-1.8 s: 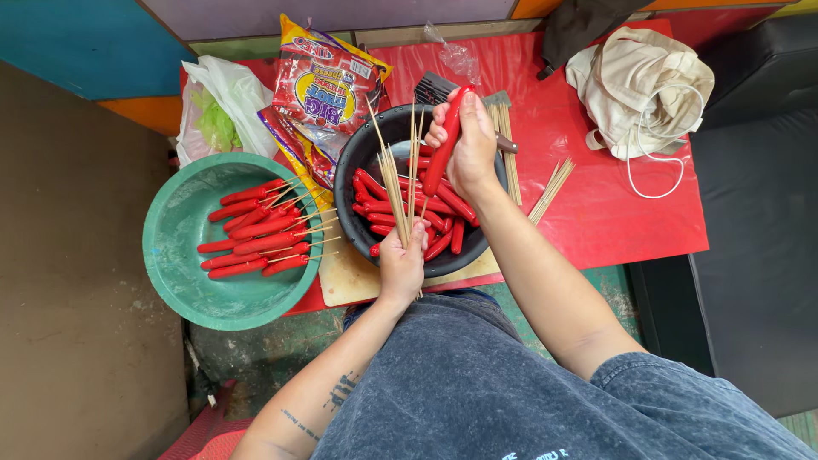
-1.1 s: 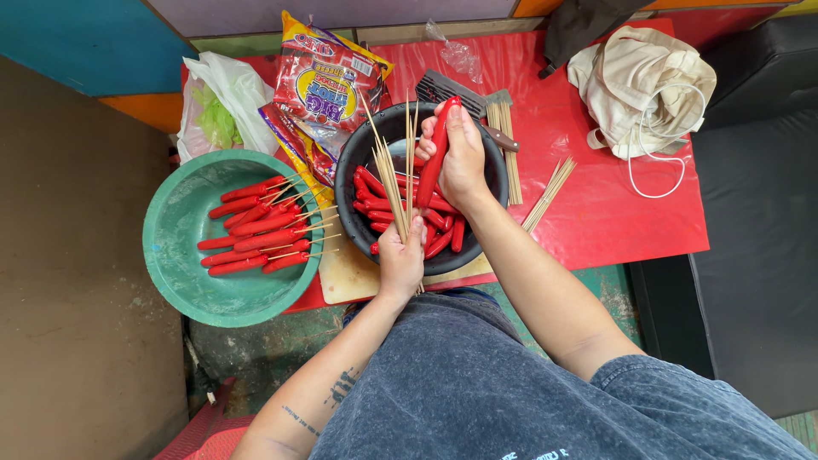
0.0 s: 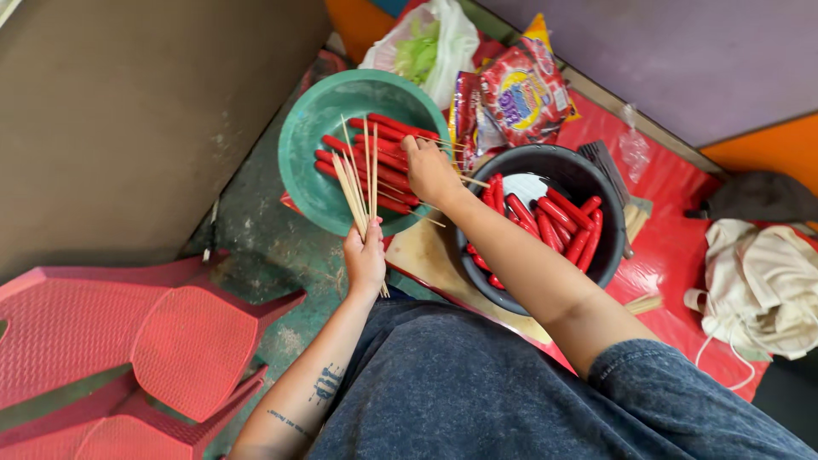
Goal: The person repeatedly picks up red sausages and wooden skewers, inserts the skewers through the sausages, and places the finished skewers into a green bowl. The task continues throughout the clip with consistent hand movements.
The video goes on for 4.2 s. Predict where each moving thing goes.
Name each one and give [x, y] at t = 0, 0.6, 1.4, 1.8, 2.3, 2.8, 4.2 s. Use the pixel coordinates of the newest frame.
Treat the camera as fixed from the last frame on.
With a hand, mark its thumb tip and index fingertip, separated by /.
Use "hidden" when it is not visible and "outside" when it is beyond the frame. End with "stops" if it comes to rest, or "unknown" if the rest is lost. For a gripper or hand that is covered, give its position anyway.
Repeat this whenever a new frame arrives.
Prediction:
bunch of wooden skewers: [358, 207] [376, 206] [470, 211] [493, 220] [512, 228] [516, 229] [535, 236]
red sausage: [387, 149] [400, 160] [416, 171] stops
red sausage: hidden hidden [527, 218] [577, 213] [649, 208] [659, 207] [639, 223]
left hand: [374, 221]/[380, 222] [397, 222]/[392, 222] [477, 233]/[475, 230] [501, 244]/[501, 243] [520, 256]/[517, 257] [528, 256]/[521, 260] [546, 262]/[544, 266]
right hand: [417, 166]/[407, 146] [434, 182]/[430, 161] [509, 239]/[510, 225] [577, 216]/[572, 207] [645, 211]/[643, 201] [648, 211]/[652, 203] [690, 204]/[671, 201]

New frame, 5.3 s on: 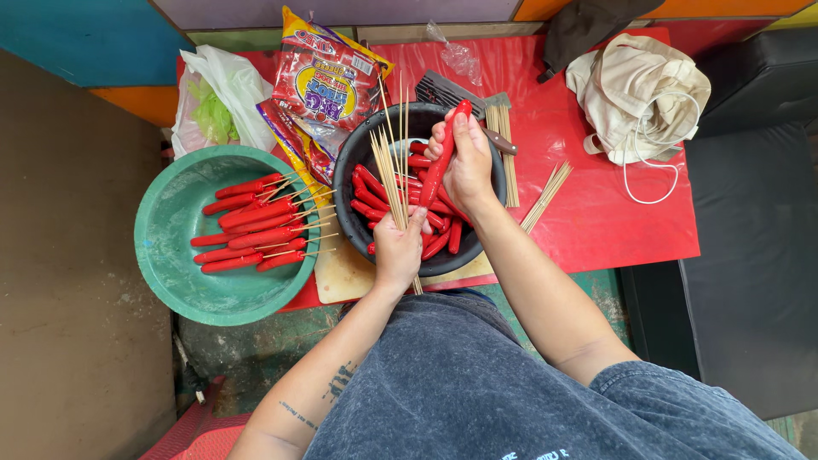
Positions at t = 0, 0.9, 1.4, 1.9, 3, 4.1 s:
bunch of wooden skewers: [395, 198] [394, 192] [390, 191] [331, 210] [229, 276] [332, 214]
red sausage: [444, 155] [442, 152] [435, 151] [363, 153] [239, 226] [258, 210]
left hand: [421, 209]/[424, 213] [420, 210]/[425, 210] [417, 208]/[420, 207] [349, 220]/[366, 220] [260, 280]/[248, 271] [355, 228]/[356, 225]
right hand: [462, 115]/[449, 119] [461, 111]/[449, 119] [450, 111]/[438, 117] [360, 158]/[355, 140] [274, 232]/[255, 223] [386, 193]/[386, 183]

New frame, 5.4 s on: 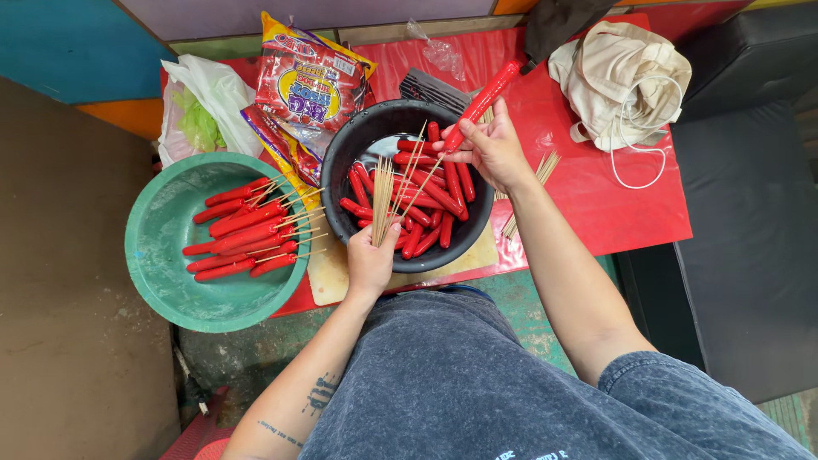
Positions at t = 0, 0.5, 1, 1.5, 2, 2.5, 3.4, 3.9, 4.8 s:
bunch of wooden skewers: [381, 208] [382, 207] [389, 203] [390, 200] [388, 198] [383, 202] [373, 200] [373, 193] [339, 202]
red sausage: [481, 106] [461, 119] [461, 124] [446, 140] [451, 129] [443, 132] [423, 143] [419, 146] [366, 150]
left hand: [397, 225]/[400, 221] [399, 224]/[401, 219] [406, 222]/[409, 217] [407, 216]/[411, 214] [407, 212]/[412, 207] [402, 219]/[406, 216] [402, 214]/[409, 213] [402, 207]/[406, 204] [360, 212]/[374, 210]
right hand: [466, 119]/[478, 92] [443, 145]/[456, 100] [486, 83]/[468, 86] [466, 103]/[452, 109] [482, 85]/[462, 91] [471, 90]/[452, 101] [442, 103]/[427, 113] [437, 109]/[422, 118] [365, 142]/[364, 123]

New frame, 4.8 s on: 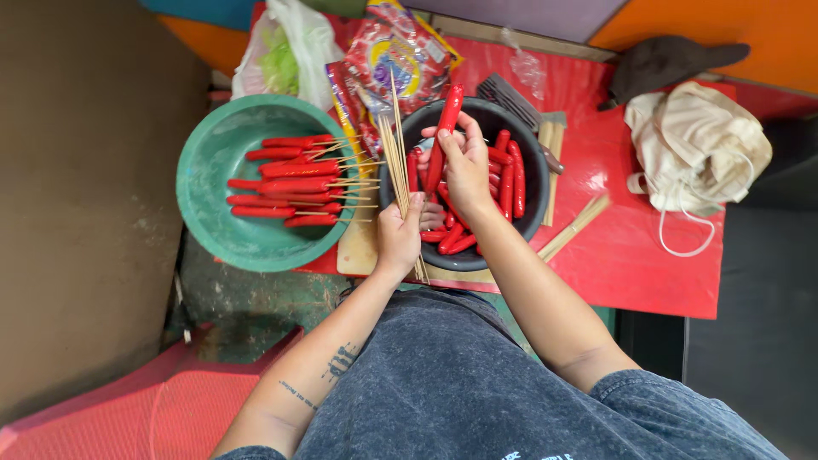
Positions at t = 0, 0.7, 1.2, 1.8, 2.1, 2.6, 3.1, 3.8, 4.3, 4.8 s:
bunch of wooden skewers: [399, 181] [257, 237] [276, 227] [385, 198] [396, 194] [413, 193] [426, 197] [431, 193] [436, 192] [446, 193]
red sausage: [444, 138] [255, 158] [270, 164] [299, 165] stops
red sausage: hidden hidden hidden [441, 196] [443, 198] [502, 143] [548, 121] [550, 120] [542, 123] [560, 119]
left hand: [417, 196]/[429, 199] [276, 244]/[285, 241] [302, 236]/[300, 235] [400, 214]/[399, 209] [411, 213]/[410, 207] [429, 214]/[431, 215] [438, 214]/[440, 211] [443, 213]/[445, 214] [451, 211]/[452, 214] [462, 211]/[461, 216]
right hand: [445, 131]/[447, 112] [304, 154]/[284, 147] [325, 162]/[303, 154] [446, 223]/[431, 205] [438, 228]/[432, 209] [504, 146]/[492, 145] [532, 130]/[539, 117] [526, 139]/[540, 113] [517, 147]/[529, 118] [593, 94]/[578, 90]

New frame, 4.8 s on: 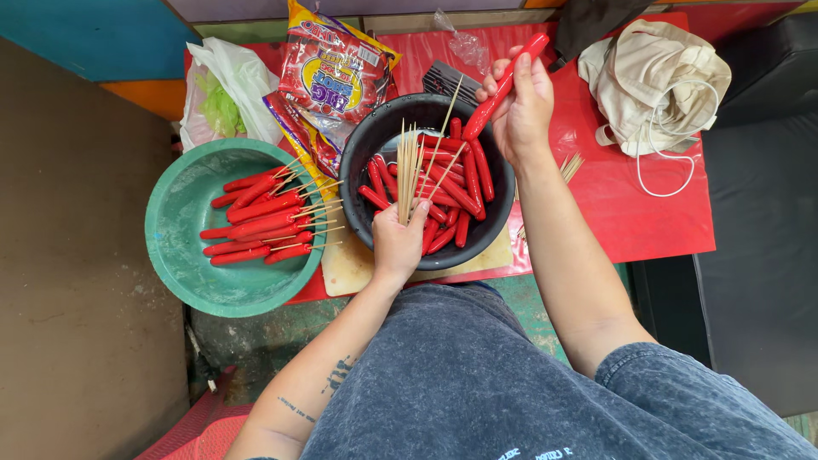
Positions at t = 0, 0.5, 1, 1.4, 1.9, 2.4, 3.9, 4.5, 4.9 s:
red sausage: [504, 87] [488, 97] [467, 121] [470, 124] [490, 104] [480, 108] [484, 104] [457, 125] [470, 115]
left hand: [426, 202]/[427, 206] [420, 204]/[424, 208] [424, 203]/[428, 205] [431, 197]/[435, 203] [431, 200]/[427, 205] [430, 201]/[429, 205] [431, 192]/[436, 193] [427, 188]/[429, 193] [433, 190]/[439, 190]
right hand: [529, 54]/[514, 53] [510, 65]/[495, 69] [483, 92]/[472, 96] [487, 95]/[476, 98] [511, 70]/[498, 73] [494, 79]/[483, 81] [512, 71]/[492, 76] [476, 96]/[460, 103] [491, 87]/[474, 91]

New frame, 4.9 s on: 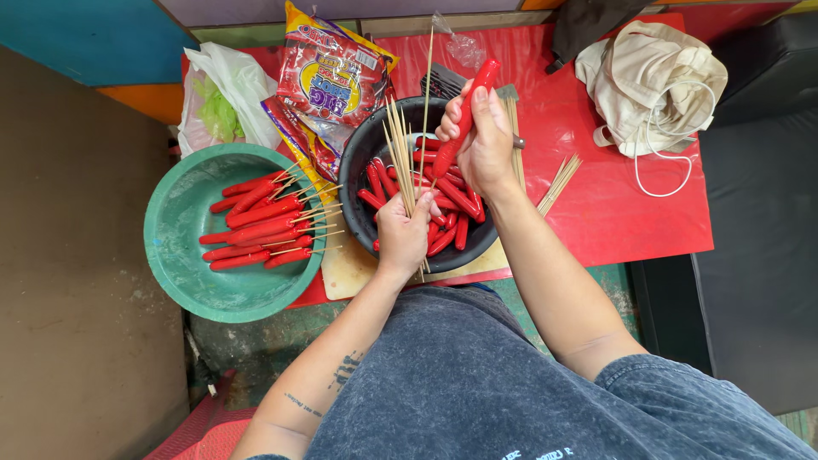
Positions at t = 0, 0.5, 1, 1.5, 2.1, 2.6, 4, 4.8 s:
bunch of wooden skewers: [404, 179] [403, 178] [337, 197] [226, 278] [234, 272] [315, 217] [391, 194] [395, 200]
red sausage: [464, 119] [455, 130] [374, 128] [223, 176] [233, 175] [250, 176] stops
red sausage: hidden hidden hidden hidden hidden [414, 195] [508, 81] [512, 74]
left hand: [429, 193]/[435, 193] [429, 193]/[434, 195] [352, 210]/[368, 212] [247, 280]/[256, 277] [255, 276]/[256, 265] [337, 228]/[336, 216] [408, 207]/[411, 202] [412, 210]/[417, 204]
right hand: [485, 90]/[468, 94] [472, 102]/[456, 105] [372, 127]/[369, 111] [258, 167]/[233, 158] [269, 165]/[247, 159] [399, 181]/[395, 182] [496, 93]/[494, 82] [486, 102]/[498, 68]

